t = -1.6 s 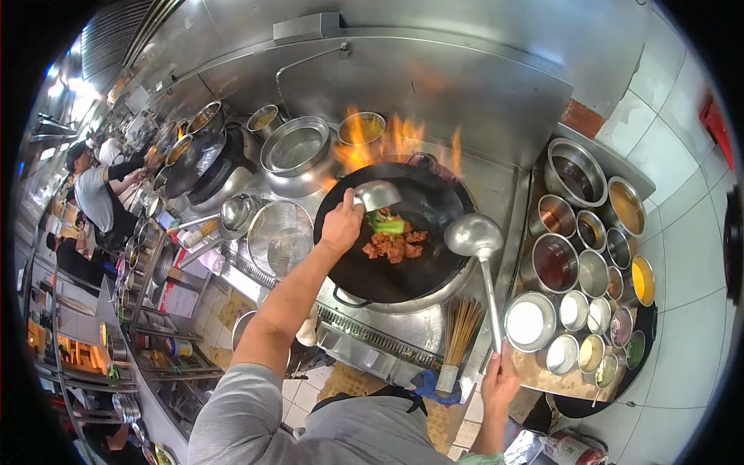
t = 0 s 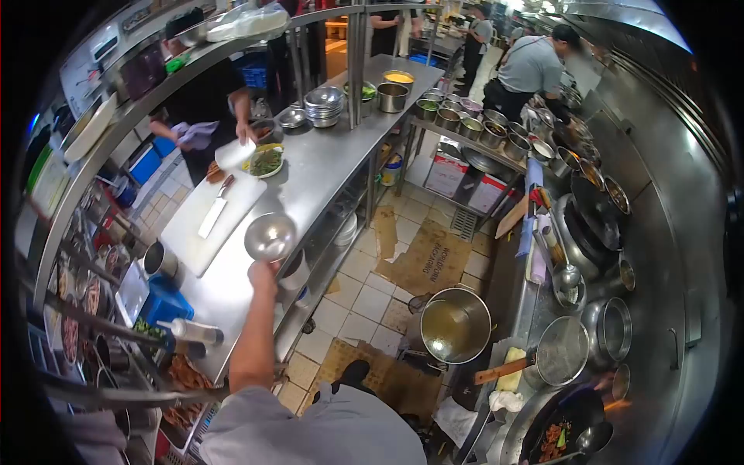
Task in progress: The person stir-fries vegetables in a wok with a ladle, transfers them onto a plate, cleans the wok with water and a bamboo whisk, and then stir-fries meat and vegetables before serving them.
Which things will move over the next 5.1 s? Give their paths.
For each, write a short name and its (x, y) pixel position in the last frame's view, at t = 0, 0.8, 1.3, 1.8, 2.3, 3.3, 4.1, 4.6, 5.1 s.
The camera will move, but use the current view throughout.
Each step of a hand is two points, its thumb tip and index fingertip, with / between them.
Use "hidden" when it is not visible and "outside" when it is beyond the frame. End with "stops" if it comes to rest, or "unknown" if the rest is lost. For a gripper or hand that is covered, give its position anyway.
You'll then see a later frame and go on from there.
small steel bowl: (270, 237) (358, 347) hidden hidden hidden hidden hidden hidden hidden
long steel ladle with wooden handle: (578, 450) outside outside outside outside outside outside outside outside
white cloth: (506, 402) (506, 402) (512, 401) (532, 425) (528, 430) (522, 434) (525, 434) (519, 438) (511, 435)
fried meat pieces with green vegetables: (555, 441) (555, 441) (555, 441) (555, 441) (555, 441) (555, 441) (567, 438) (559, 443) (580, 444)
left hand: (261, 254)/(266, 257) (505, 417)/(522, 399) (517, 410)/(530, 402) (552, 417)/(539, 428) (542, 434)/(536, 430) (541, 440)/(536, 442) (536, 439)/(532, 440) (539, 444)/(534, 447) (524, 440)/(523, 439)
right hand: (521, 464)/(518, 459) outside outside outside outside outside outside outside outside

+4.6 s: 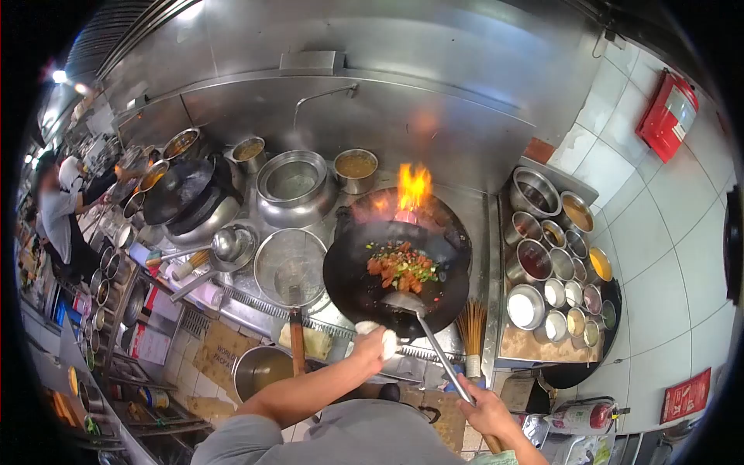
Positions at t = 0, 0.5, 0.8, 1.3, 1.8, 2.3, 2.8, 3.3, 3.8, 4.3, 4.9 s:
long steel ladle with wooden handle: (432, 339) (431, 315) (424, 317) (431, 328) (451, 307) (465, 315) (442, 336) (425, 316) (421, 318) (464, 343) (397, 366)
black wok: (395, 277) (397, 270) (401, 257) (401, 256) (396, 276) (412, 269) (409, 292) (408, 292) (408, 292) (410, 294) (354, 344)
white cloth: (380, 338) (380, 339) (380, 325) (380, 322) (373, 338) (371, 348) (371, 356) (372, 359) (371, 362) (375, 367) (352, 429)
fried meat pieces with green vegetables: (401, 266) (404, 246) (399, 260) (397, 268) (395, 258) (417, 246) (416, 296) (420, 280) (415, 283) (441, 297) (348, 303)
left hand: (387, 321)/(391, 324) (382, 333)/(382, 332) (384, 317)/(387, 319) (385, 313)/(388, 315) (375, 326)/(380, 327) (379, 346)/(363, 335) (377, 347)/(379, 347) (381, 353)/(381, 348) (383, 355)/(377, 350) (386, 363)/(382, 360) (371, 422)/(371, 417)
right hand: (457, 397)/(461, 371) (442, 379)/(452, 356) (440, 368)/(445, 344) (448, 382)/(452, 355) (454, 368)/(465, 346) (459, 352)/(466, 339) (451, 351)/(448, 352) (428, 361)/(421, 350) (431, 366)/(426, 356) (468, 401)/(467, 386) (481, 405)/(466, 391)

